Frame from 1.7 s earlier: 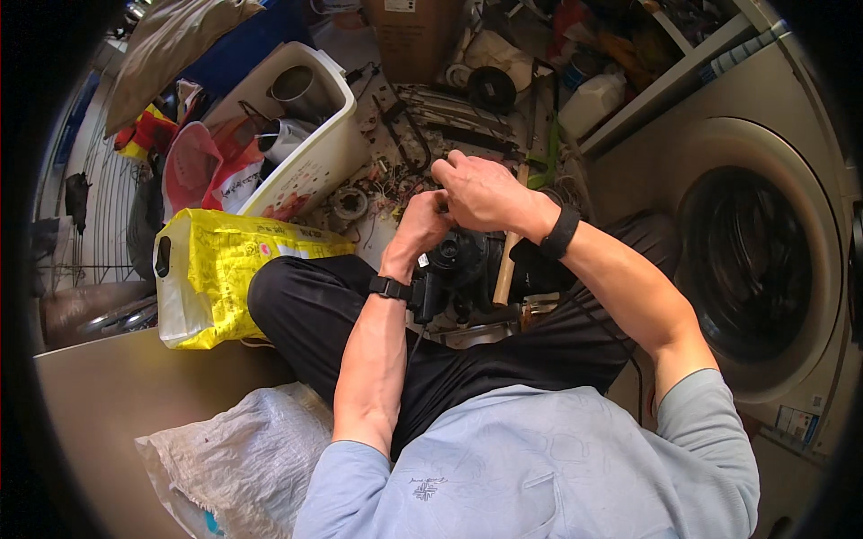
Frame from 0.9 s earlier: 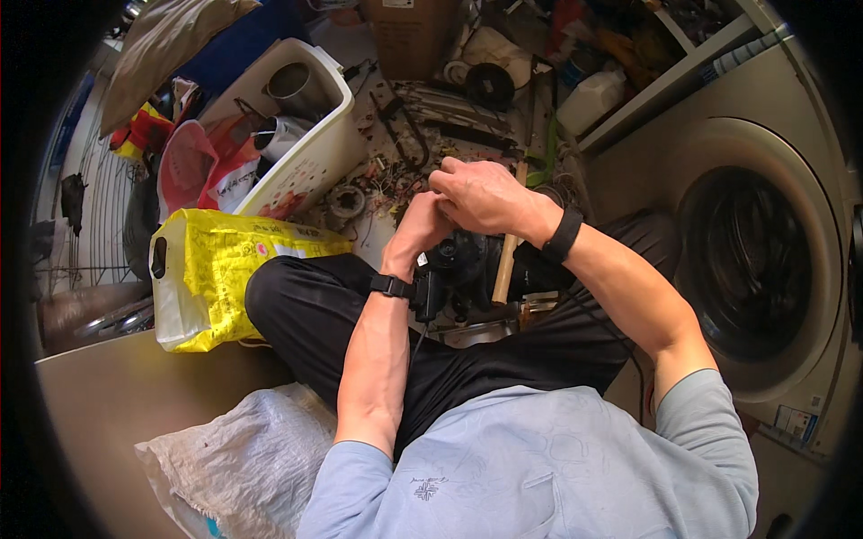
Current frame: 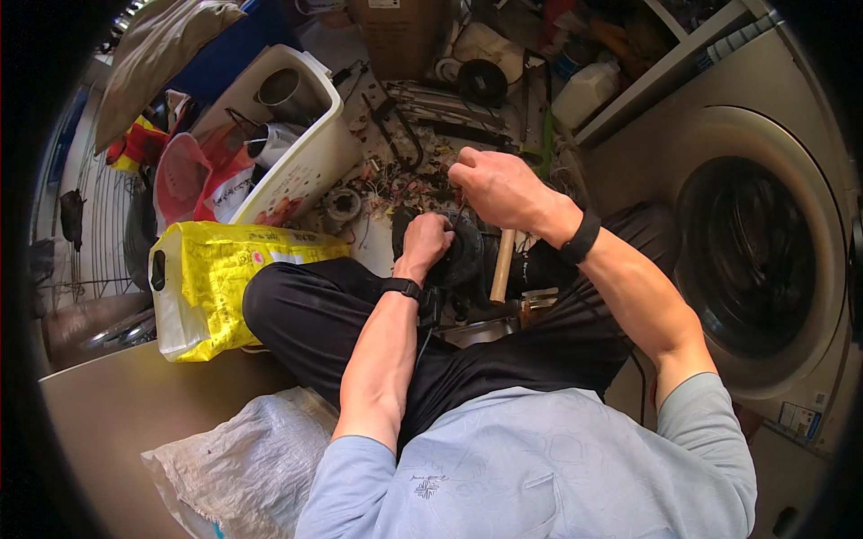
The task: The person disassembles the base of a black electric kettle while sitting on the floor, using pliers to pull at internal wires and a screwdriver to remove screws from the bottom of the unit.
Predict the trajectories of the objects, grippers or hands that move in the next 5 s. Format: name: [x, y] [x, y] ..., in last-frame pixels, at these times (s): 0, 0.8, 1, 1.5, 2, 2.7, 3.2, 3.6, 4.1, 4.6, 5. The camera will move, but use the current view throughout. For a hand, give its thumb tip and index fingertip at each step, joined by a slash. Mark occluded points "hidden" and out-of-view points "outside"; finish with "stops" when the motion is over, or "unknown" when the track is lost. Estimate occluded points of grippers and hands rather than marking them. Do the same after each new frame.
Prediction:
black electric kettle: [460, 252] [449, 254] [446, 255] [447, 261] [447, 265] [446, 265] [446, 264] [447, 260] [446, 258] stops
dark-handled screwdriver: [457, 209] [434, 211] [426, 215] hidden hidden hidden hidden hidden hidden [392, 198] [386, 197]
left hand: [451, 238]/[449, 229] [417, 241]/[428, 224] [416, 246]/[427, 229] [424, 247]/[425, 235] [425, 232]/[421, 218] [428, 237]/[424, 226] [429, 238]/[427, 226] [410, 242]/[420, 228] [415, 247]/[424, 238] [408, 233]/[414, 218] [414, 225]/[413, 216]
right hand: [469, 189]/[467, 185] [447, 203]/[445, 195] [437, 205]/[438, 199] [415, 219]/[416, 210] [401, 218]/[396, 209] [403, 214]/[399, 205] [407, 215]/[402, 204] [402, 206]/[406, 194] [402, 196]/[406, 190] [396, 194]/[405, 182] [385, 199]/[394, 187]

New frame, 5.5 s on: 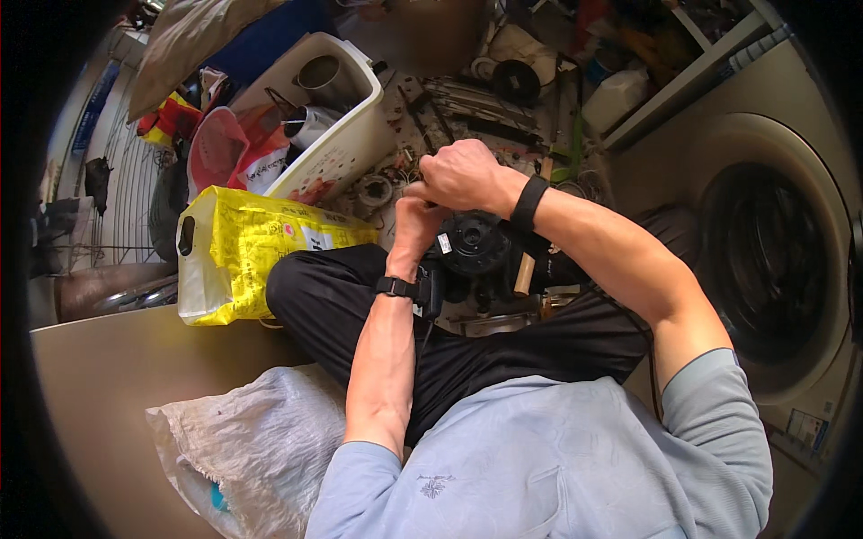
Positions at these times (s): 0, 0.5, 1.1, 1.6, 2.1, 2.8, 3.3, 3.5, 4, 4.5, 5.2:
dark-handled screwdriver: [423, 182] [433, 169] [440, 190] [445, 186] [442, 190] [448, 192] [452, 194] [456, 196] hidden hidden hidden
left hand: [457, 202]/[450, 195] [461, 201]/[454, 190] [458, 196]/[451, 188] [473, 194]/[464, 185] [465, 198]/[457, 189] [459, 202]/[455, 195] [473, 203]/[467, 194] [473, 205]/[467, 193] [471, 209]/[468, 197] [473, 211]/[468, 201] [471, 216]/[464, 207]
right hand: [440, 183]/[444, 169] [439, 176]/[449, 164] [446, 174]/[452, 157] [447, 168]/[453, 159] [443, 168]/[455, 159] [440, 182]/[443, 168] [458, 176]/[466, 163] [446, 176]/[454, 163] [445, 175]/[441, 161] [452, 170]/[449, 158] [451, 177]/[450, 164]

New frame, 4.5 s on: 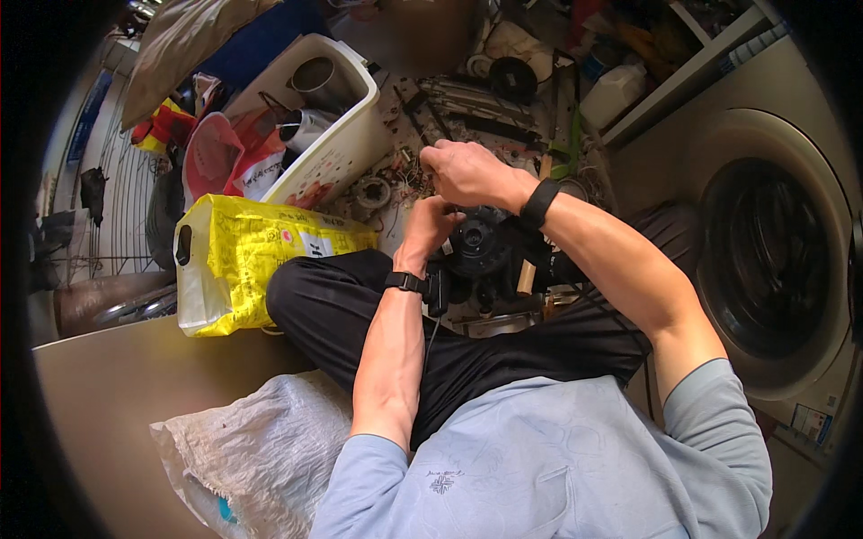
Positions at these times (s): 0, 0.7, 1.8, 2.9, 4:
black electric kettle: [475, 241] [473, 244] [475, 245] [474, 241] [485, 266]
dark-handled screwdriver: hidden hidden [433, 190] [506, 149] hidden
left hand: [461, 217]/[455, 207] [459, 223]/[451, 214] [457, 235]/[453, 228] [441, 207]/[431, 211] [469, 253]/[474, 247]
right hand: [436, 179]/[431, 167] [435, 186]/[433, 173] [433, 188]/[431, 181] [497, 154]/[498, 150] [460, 211]/[469, 207]

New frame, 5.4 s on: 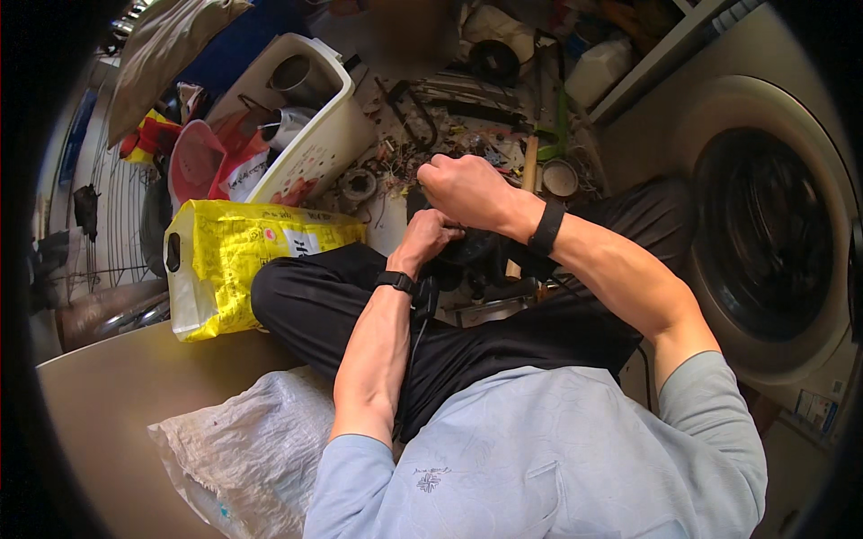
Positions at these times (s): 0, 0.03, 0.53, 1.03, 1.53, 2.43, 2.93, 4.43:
left hand: [458, 236]/[462, 224] [458, 235]/[462, 224] [439, 232]/[452, 220] [453, 231]/[458, 222] [460, 238]/[461, 229] [447, 232]/[455, 213] [465, 228]/[467, 217] [443, 223]/[450, 210]

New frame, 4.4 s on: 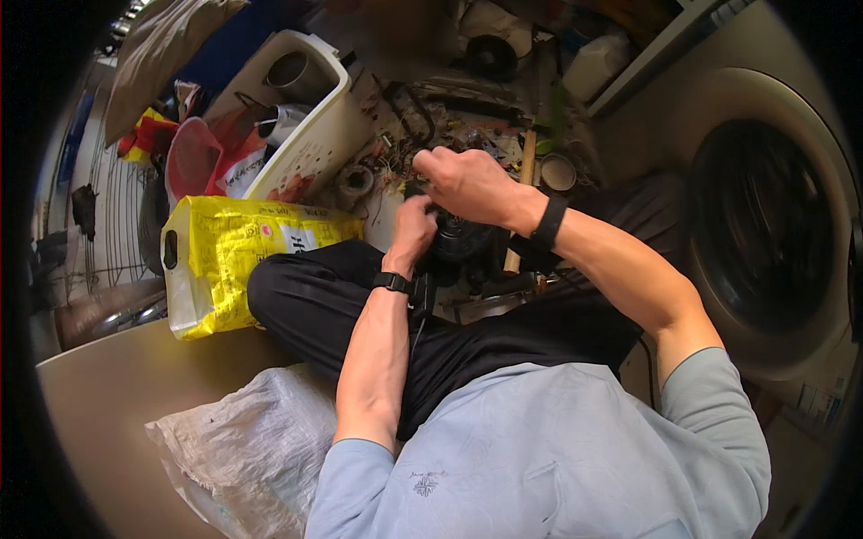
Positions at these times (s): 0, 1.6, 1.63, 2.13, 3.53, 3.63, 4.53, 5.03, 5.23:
dark-handled screwdriver: [426, 190] [458, 191] [456, 193] [441, 207] [423, 209] [429, 196] hidden hidden hidden
left hand: [436, 219]/[444, 206] [456, 235]/[416, 197] [456, 235]/[416, 197] [457, 233]/[419, 198] [437, 219]/[424, 197] [438, 214]/[432, 196] [448, 214]/[449, 203] stops
right hand: [432, 184]/[430, 171] [448, 193]/[453, 179] [447, 195]/[452, 182] [440, 207]/[444, 197] [419, 210]/[426, 196] [427, 203]/[433, 191] [418, 201]/[429, 184] [424, 202]/[432, 187] [418, 207]/[424, 193]

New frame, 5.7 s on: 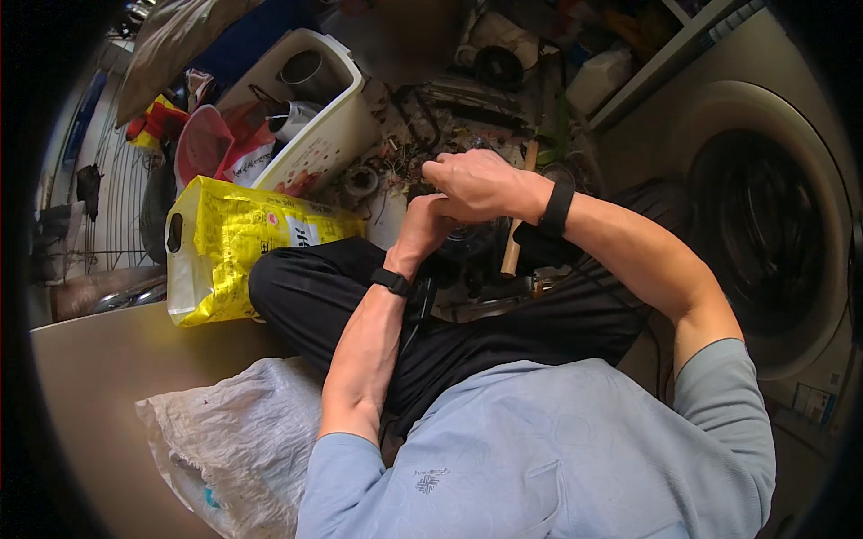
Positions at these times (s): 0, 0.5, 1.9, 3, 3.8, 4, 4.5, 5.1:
black electric kettle: [467, 239] [469, 236] [473, 237] [473, 239] [471, 238] [474, 234] [464, 223] [467, 219]
dark-handled screwdriver: hidden hidden hidden hidden hidden [437, 192] [499, 124] [522, 150]
left hand: [461, 213]/[460, 207] [459, 216]/[460, 207] [460, 218]/[462, 207] [461, 225]/[463, 208] [450, 229]/[463, 220] [453, 231]/[462, 223] [435, 203]/[433, 193] [472, 250]/[451, 196]
right hand: [438, 199]/[442, 181] [439, 195]/[447, 178] [442, 193]/[438, 176] [439, 190]/[438, 180] [442, 187]/[440, 179] [450, 186]/[445, 177] [493, 125]/[491, 117] [518, 145]/[520, 146]

